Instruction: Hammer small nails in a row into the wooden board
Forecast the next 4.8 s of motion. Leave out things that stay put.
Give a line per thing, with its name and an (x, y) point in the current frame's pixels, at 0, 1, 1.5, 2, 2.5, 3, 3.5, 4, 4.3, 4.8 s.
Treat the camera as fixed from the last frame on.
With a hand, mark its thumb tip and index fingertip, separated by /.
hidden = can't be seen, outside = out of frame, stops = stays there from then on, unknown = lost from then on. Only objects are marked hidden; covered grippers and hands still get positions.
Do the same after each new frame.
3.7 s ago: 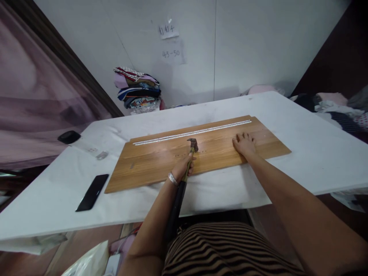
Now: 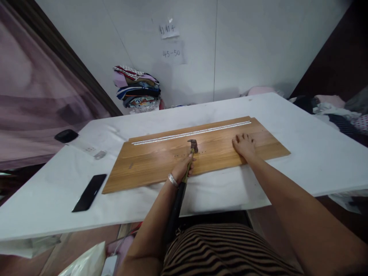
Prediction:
claw hammer with black grip: (182, 186) (182, 185) (183, 185) (182, 185) (182, 185) (182, 185) (182, 186) (182, 186) (183, 186) (183, 177)
left hand: (194, 151)/(195, 160) (194, 151)/(196, 160) (194, 151)/(196, 160) (194, 151)/(195, 160) (194, 151)/(196, 160) (194, 152)/(196, 160) (194, 152)/(195, 160) (194, 152)/(196, 160) (194, 152)/(195, 160) (186, 144)/(191, 151)

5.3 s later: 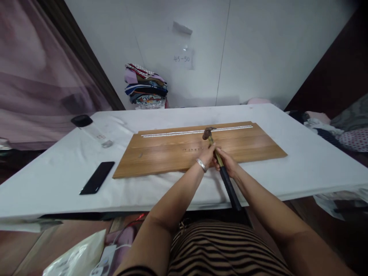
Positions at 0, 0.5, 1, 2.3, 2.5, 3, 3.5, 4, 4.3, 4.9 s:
left hand: (216, 143)/(219, 148) (179, 145)/(178, 145) (180, 148)/(176, 146) (184, 149)/(187, 149) (184, 150)/(186, 148) (183, 150)/(184, 149) (182, 150)/(183, 149) (179, 148)/(177, 145) stops
right hand: (214, 148)/(214, 156) (216, 148)/(215, 151) (207, 156)/(210, 155) stops

